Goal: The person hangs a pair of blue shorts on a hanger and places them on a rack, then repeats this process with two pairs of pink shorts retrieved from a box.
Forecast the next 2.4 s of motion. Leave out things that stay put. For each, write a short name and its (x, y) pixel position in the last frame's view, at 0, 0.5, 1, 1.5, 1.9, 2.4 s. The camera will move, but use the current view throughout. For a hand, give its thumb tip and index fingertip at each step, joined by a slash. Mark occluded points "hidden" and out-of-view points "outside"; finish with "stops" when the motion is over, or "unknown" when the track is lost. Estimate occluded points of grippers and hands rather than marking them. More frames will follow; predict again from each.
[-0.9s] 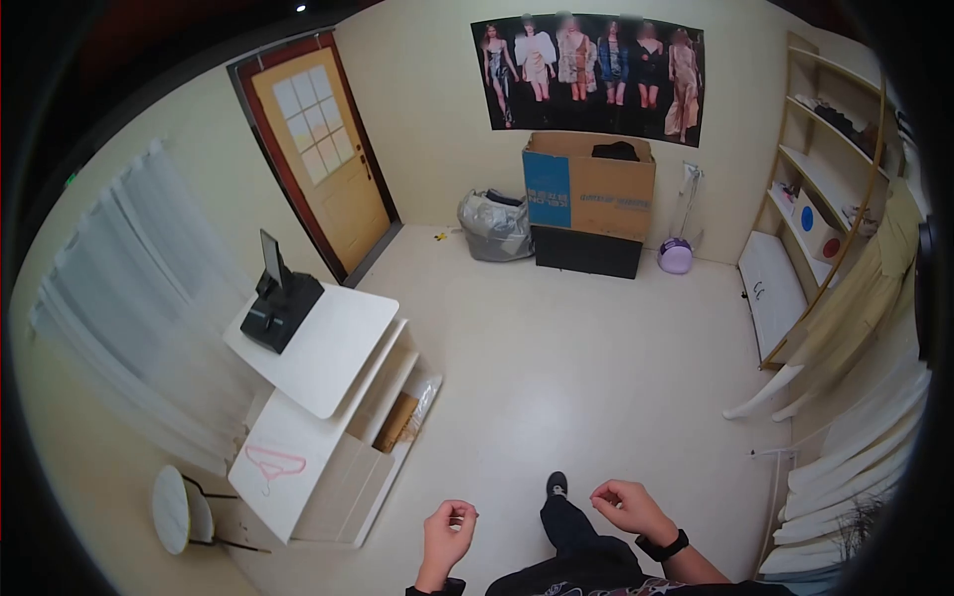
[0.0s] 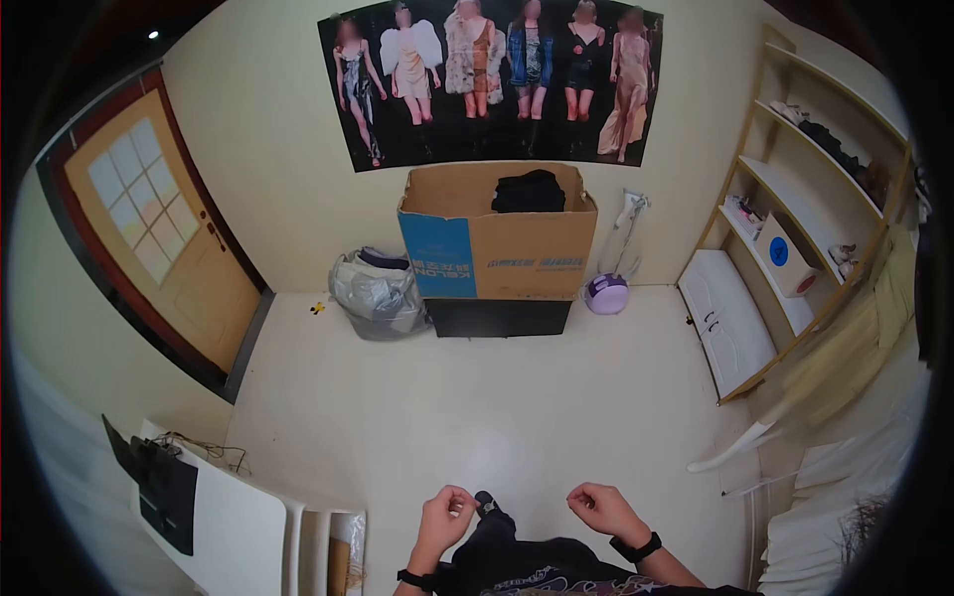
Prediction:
pink shorts: hidden (450, 230) (450, 230) (450, 230) (447, 241) (429, 180)
left hand: (470, 499)/(468, 499) (441, 331)/(438, 330) (413, 247)/(411, 245) (391, 228)/(390, 229) (419, 252)/(405, 271) (419, 247)/(419, 248)
right hand: (569, 502)/(570, 500) (519, 325)/(520, 328) (478, 200)/(480, 201) (459, 227)/(463, 228) (450, 249)/(461, 248) (442, 161)/(436, 168)

